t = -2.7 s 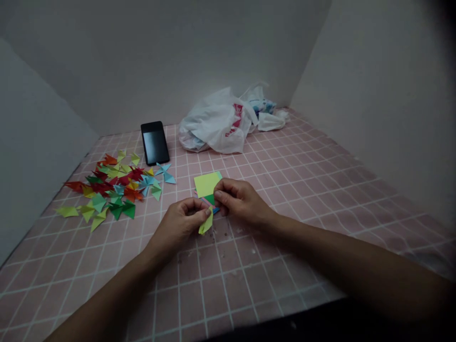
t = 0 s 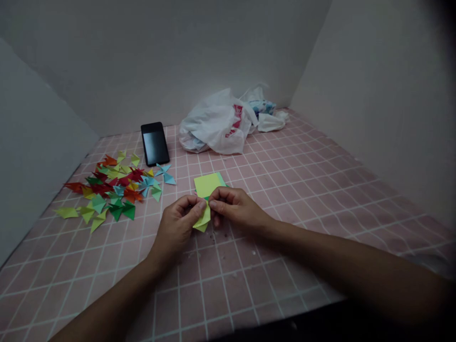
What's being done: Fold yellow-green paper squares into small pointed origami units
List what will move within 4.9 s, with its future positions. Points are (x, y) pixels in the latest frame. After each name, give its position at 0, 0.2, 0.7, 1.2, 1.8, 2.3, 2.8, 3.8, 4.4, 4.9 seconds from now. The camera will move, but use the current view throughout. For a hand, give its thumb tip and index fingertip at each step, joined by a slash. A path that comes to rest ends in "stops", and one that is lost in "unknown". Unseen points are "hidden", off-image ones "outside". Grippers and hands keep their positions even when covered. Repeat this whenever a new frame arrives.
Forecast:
left hand: (208, 202)/(206, 208) (209, 203)/(205, 208) (209, 203)/(206, 209) (209, 204)/(206, 209) (210, 205)/(206, 208) (212, 209)/(207, 209) (213, 211)/(208, 212) (208, 207)/(205, 210) stops

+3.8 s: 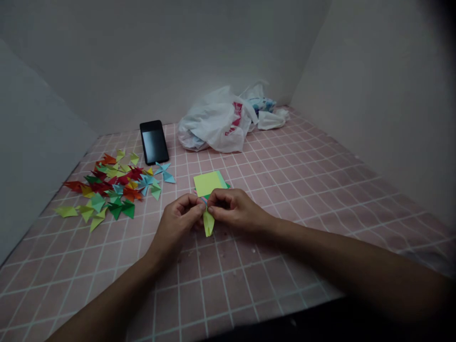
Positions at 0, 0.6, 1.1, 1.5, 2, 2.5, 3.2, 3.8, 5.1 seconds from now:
right hand: (208, 210)/(211, 214) (208, 208)/(212, 212) (206, 204)/(210, 210) stops

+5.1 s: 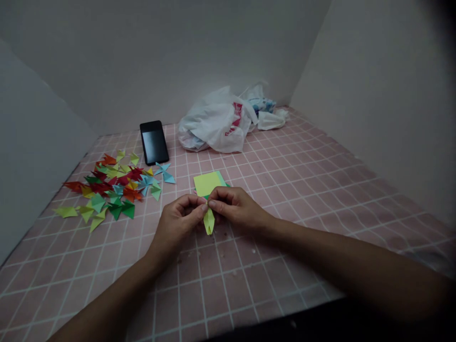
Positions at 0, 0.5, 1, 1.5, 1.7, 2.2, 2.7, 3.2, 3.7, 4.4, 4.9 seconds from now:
folded yellow-green origami piece: (209, 220) (209, 224) (207, 220) (209, 221) (209, 217) (210, 216) (209, 217) (209, 222) (210, 210) (206, 203) (202, 200)
left hand: (210, 205)/(206, 207) (210, 210)/(208, 209) (208, 204)/(203, 207) (207, 202)/(206, 210) (205, 199)/(205, 211) (209, 201)/(208, 210) (210, 201)/(208, 209) (209, 203)/(207, 209) (203, 199)/(201, 205) (202, 205)/(199, 210) (200, 199)/(197, 198)
right hand: (206, 204)/(210, 210) (209, 206)/(211, 212) (206, 208)/(208, 212) (209, 210)/(212, 216) (209, 208)/(213, 213) (208, 208)/(212, 214) (208, 209)/(213, 215) (208, 210)/(213, 217) (215, 200)/(217, 207) (213, 204)/(217, 212) (212, 204)/(213, 209)

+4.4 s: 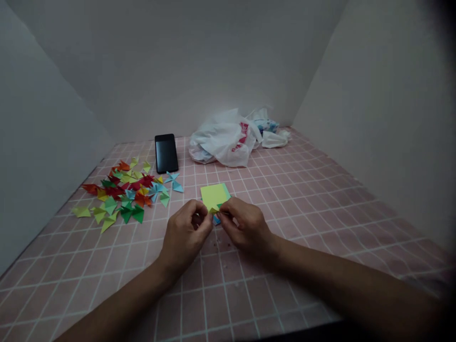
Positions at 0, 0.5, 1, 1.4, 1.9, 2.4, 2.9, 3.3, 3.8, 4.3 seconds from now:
folded yellow-green origami piece: (214, 212) (211, 209) (209, 209) (214, 206) (214, 213) (213, 213) (216, 221) (216, 223) (215, 215) (215, 206)
left hand: (209, 214)/(207, 218) (209, 208)/(206, 207) (211, 210)/(205, 199) (216, 214)/(210, 208) (211, 216)/(209, 214) (212, 212)/(203, 208) (217, 213)/(212, 217) (220, 215)/(216, 217) (223, 221)/(213, 233) (208, 206)/(207, 207)
right hand: (221, 213)/(223, 221) (220, 213)/(221, 218) (214, 217)/(219, 219) (216, 213)/(222, 214) (220, 217)/(221, 215) (221, 213)/(220, 207) (215, 212)/(221, 214) (216, 209)/(220, 210) (214, 208)/(224, 216) (220, 201)/(227, 207)

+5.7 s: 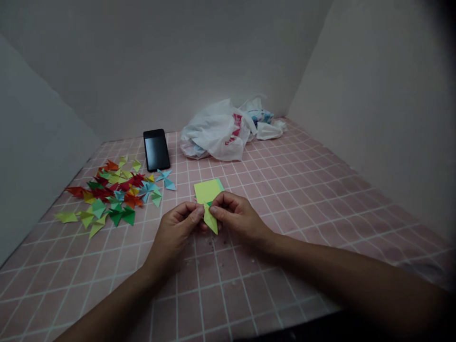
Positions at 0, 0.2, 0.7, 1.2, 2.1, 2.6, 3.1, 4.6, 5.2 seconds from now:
folded yellow-green origami piece: (210, 219) (210, 220) (210, 220) (209, 222) (200, 212) (204, 202) (209, 202) (205, 222) (209, 215)
left hand: (207, 209)/(206, 214) (207, 208)/(206, 213) (207, 209)/(206, 214) (207, 211)/(203, 217) (194, 201)/(192, 208) (195, 202)/(194, 211) (211, 213)/(205, 218) stops
right hand: (207, 209)/(215, 212) (207, 209)/(214, 213) (206, 209)/(214, 213) (205, 212)/(213, 215) (202, 216)/(211, 222) (223, 184)/(228, 196) (210, 204)/(218, 210) (205, 211)/(213, 219) (209, 207)/(216, 212)

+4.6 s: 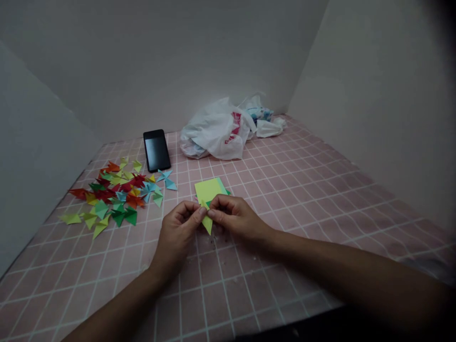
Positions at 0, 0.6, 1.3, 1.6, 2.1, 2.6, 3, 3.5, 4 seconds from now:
folded yellow-green origami piece: (207, 220) (210, 214) (210, 214) (208, 212) (208, 212) (210, 215) (210, 217) (214, 221) (216, 212)
left hand: (208, 209)/(203, 213) (209, 210)/(205, 214) (208, 210)/(205, 217) (207, 209)/(204, 216) (206, 209)/(204, 216) (209, 210)/(206, 217) (212, 212)/(207, 219) (219, 219)/(212, 228) (218, 218)/(210, 229)
right hand: (206, 210)/(214, 217) (210, 206)/(217, 211) (209, 207)/(215, 215) (210, 204)/(215, 216) (210, 206)/(216, 216) (212, 208)/(224, 218) (211, 207)/(218, 214) (210, 205)/(222, 213) (214, 197)/(224, 208)

